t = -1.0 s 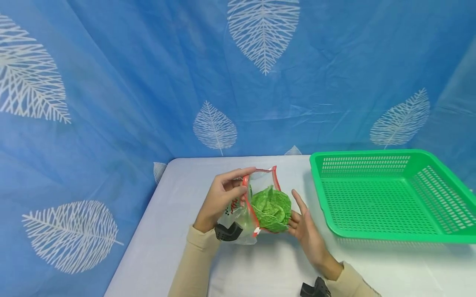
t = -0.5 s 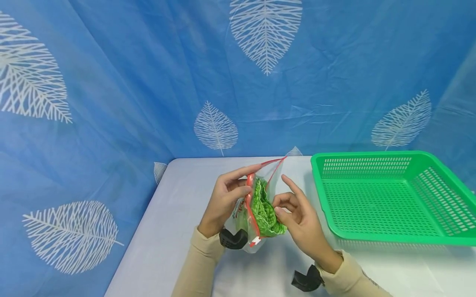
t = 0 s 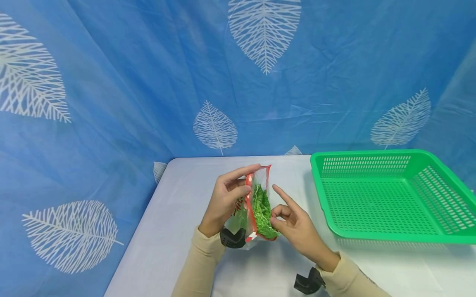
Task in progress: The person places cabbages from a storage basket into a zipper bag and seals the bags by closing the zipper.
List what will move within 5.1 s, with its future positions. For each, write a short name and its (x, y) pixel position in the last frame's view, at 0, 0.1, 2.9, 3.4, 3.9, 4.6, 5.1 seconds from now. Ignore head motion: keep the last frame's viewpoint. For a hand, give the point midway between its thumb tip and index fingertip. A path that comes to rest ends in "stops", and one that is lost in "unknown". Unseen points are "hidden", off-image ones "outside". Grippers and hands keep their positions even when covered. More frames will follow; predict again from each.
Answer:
clear zipper bag with red seal: (251, 206) (252, 207) (266, 165) (261, 164) (220, 161) (251, 191) (259, 213)
green and white cabbage: (255, 214) (255, 212) (266, 172) (261, 167) (218, 165) (251, 190) (252, 203)
left hand: (257, 177) (255, 176) (247, 126) (252, 123) (220, 125) (266, 164) (302, 195)
right hand: (275, 203) (277, 205) (288, 122) (265, 113) (233, 125) (278, 175) (310, 209)

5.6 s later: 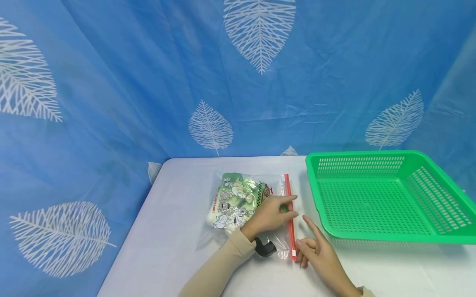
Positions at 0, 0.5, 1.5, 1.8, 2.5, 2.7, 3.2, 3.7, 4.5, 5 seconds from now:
left hand: (299, 206) (288, 211) (290, 251) (293, 252) (293, 257) (293, 258) stops
right hand: (302, 228) (298, 233) (294, 250) (295, 250) (294, 251) (293, 250) (293, 238) (292, 214) (287, 194) unknown

